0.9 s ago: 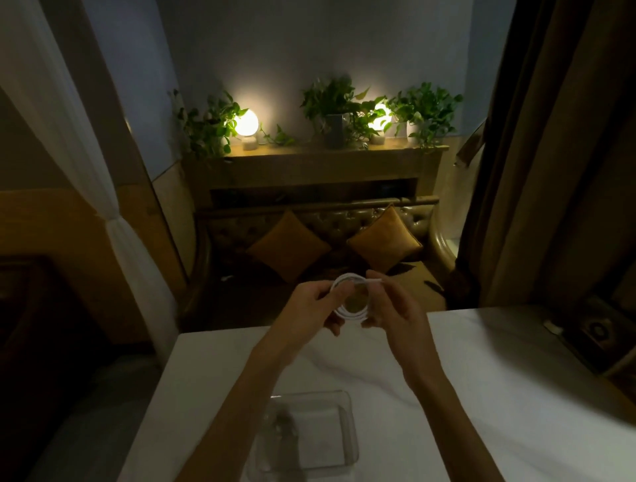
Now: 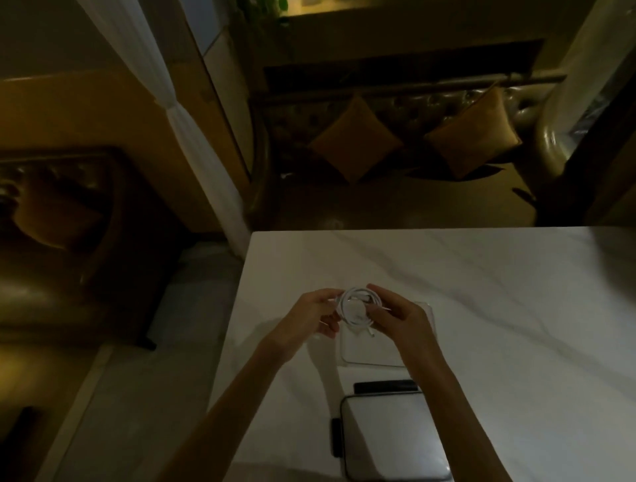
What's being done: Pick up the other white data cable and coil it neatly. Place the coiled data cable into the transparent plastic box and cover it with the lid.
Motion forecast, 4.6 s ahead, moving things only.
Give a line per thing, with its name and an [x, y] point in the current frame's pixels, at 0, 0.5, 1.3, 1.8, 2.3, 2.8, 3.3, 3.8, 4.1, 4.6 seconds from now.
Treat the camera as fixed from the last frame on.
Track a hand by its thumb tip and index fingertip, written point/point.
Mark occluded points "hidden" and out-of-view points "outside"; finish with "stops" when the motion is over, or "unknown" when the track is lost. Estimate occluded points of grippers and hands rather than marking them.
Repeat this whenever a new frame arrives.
coiled white data cable: [359, 307] [341, 305] [371, 313] [377, 307] [378, 305] [370, 295] [378, 289] [375, 314] [396, 330] [387, 322]
left hand: [334, 306]/[348, 298] [324, 297]/[343, 297] [359, 289]/[371, 298] [366, 288]/[375, 283] [366, 282]/[374, 284] [358, 263]/[376, 273] [356, 276]/[372, 274] [357, 299]/[364, 297] [339, 327]/[341, 328] [344, 349]/[334, 326]
right hand: [369, 308]/[370, 286] [351, 297]/[343, 283] [389, 307]/[383, 290] [390, 307]/[389, 284] [388, 309]/[387, 285] [377, 296]/[372, 272] [403, 282]/[403, 271] [380, 312]/[373, 301] [398, 333]/[397, 333] [388, 323]/[390, 326]

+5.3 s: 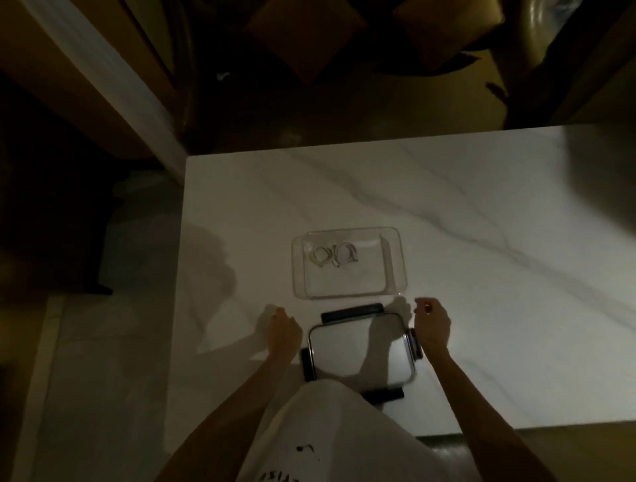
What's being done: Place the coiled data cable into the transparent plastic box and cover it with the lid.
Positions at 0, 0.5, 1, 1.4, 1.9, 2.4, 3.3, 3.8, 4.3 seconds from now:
coiled white data cable: [344, 253] [344, 253] [344, 253] [344, 253] [344, 253] [344, 253] [354, 286] hidden hidden
transparent plastic box: [349, 263] [349, 263] [349, 263] [349, 263] [349, 263] [349, 263] [376, 292] [367, 259] [353, 202]
clear lid with black clips: [361, 353] [357, 371] [353, 340] [365, 259] [355, 265] [354, 269] [377, 291] [368, 257] [354, 199]
left hand: [291, 323]/[284, 316] [301, 380]/[307, 384] [270, 337]/[277, 334] [303, 268]/[305, 256] [302, 265]/[299, 259] [292, 275]/[290, 266] [339, 284]/[336, 272] [355, 281]/[344, 262] [341, 216]/[331, 198]
right hand: [422, 307]/[417, 303] [419, 360]/[413, 361] [438, 333]/[429, 336] [428, 255]/[431, 247] [412, 260]/[414, 253] [410, 260]/[418, 250] [411, 294]/[415, 281] [372, 242]/[383, 219] [349, 212]/[363, 195]

